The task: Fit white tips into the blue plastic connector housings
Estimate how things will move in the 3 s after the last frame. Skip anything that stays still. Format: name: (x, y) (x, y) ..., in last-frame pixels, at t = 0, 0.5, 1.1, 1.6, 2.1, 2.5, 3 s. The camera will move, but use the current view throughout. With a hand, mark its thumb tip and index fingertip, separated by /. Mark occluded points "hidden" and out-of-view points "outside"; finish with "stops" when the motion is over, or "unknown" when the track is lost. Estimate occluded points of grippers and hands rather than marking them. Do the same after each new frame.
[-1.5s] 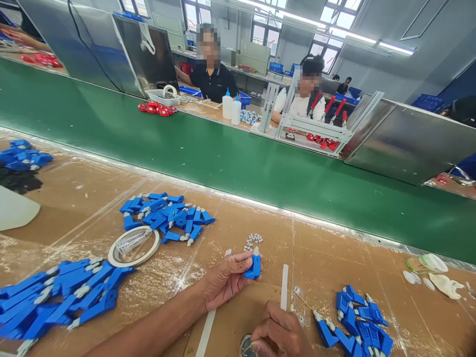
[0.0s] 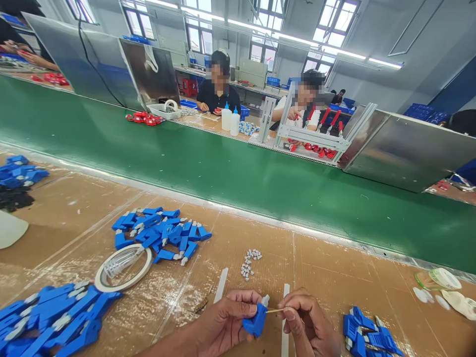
blue connector housing with white tip: (257, 319) (256, 322) (256, 323) (254, 319) (238, 278) (235, 265) (236, 267)
thin wooden stick: (276, 310) (273, 314) (270, 320) (287, 331) hidden hidden hidden
left hand: (261, 309)/(261, 312) (262, 310)/(260, 312) (261, 313)/(262, 313) (256, 309)/(259, 308) (240, 271)/(241, 266) (236, 260)/(236, 257) (239, 261)/(237, 258)
right hand: (286, 310)/(282, 315) (284, 318)/(278, 319) (281, 327)/(275, 327) (304, 323)/(296, 333) (257, 356)/(258, 347) (270, 261)/(262, 265) (269, 261)/(263, 263)

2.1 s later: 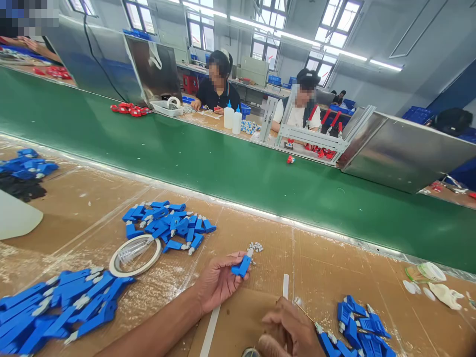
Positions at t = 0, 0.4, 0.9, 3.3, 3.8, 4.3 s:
blue connector housing with white tip: (242, 266) (238, 255) (239, 257) (256, 301) (256, 303) (261, 303)
left hand: (245, 260)/(246, 256) (241, 250)/(240, 247) (243, 251)/(241, 249) (260, 293)/(257, 296) (262, 295)/(256, 298) (260, 298)/(258, 300)
right hand: (260, 334)/(260, 327) (271, 253)/(264, 257) (270, 253)/(265, 255) unknown

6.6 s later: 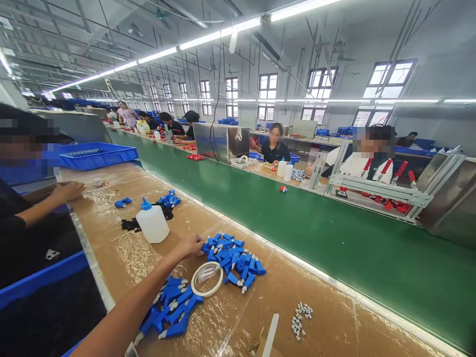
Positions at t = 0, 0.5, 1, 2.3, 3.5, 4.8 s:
blue connector housing with white tip: (232, 291) (198, 256) stops
blue connector housing with white tip: hidden outside outside (300, 339) (300, 350) outside
left hand: (210, 244)/(206, 241) (258, 283)/(257, 280) outside (300, 338)/(303, 333) (302, 347)/(302, 342) outside

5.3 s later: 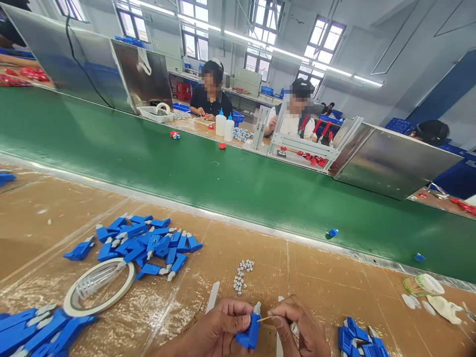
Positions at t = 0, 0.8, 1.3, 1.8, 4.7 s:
blue connector housing with white tip: (250, 331) (250, 340) (236, 308) (221, 263) (247, 329)
left hand: (256, 321)/(255, 333) (257, 329)/(260, 333) (240, 300)/(246, 300) (221, 262)/(224, 255) (251, 313)/(244, 321)

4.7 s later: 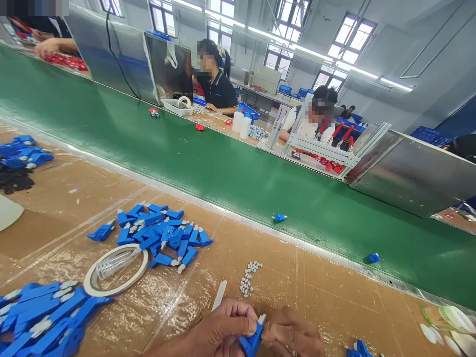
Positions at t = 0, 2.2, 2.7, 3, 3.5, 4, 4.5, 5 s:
blue connector housing with white tip: (280, 218) hidden (252, 280) (260, 339) (245, 331) (236, 322) (236, 326) (244, 348)
left hand: (259, 324)/(250, 330) (262, 216)/(260, 209) (252, 262)/(250, 267) (252, 311)/(253, 302) (245, 308)/(254, 299) (244, 302)/(250, 296) (242, 306)/(242, 297) (249, 323)/(251, 323)

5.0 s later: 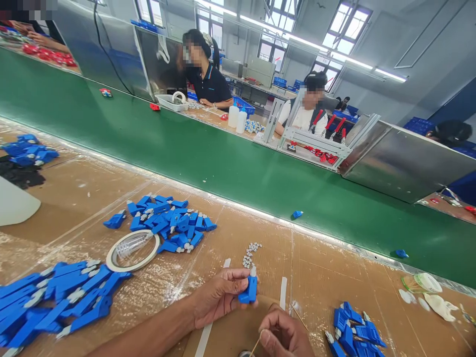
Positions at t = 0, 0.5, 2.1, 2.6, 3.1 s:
blue connector housing with white tip: (249, 290) (251, 301) (245, 290) (242, 282) (240, 277)
thin wooden stick: (255, 346) (268, 293) hidden hidden hidden
left hand: (252, 283)/(254, 286) (258, 292)/(255, 305) (248, 283)/(251, 287) (245, 275)/(250, 275) (245, 269)/(246, 271)
right hand: (264, 333)/(257, 342) (280, 289)/(271, 292) unknown

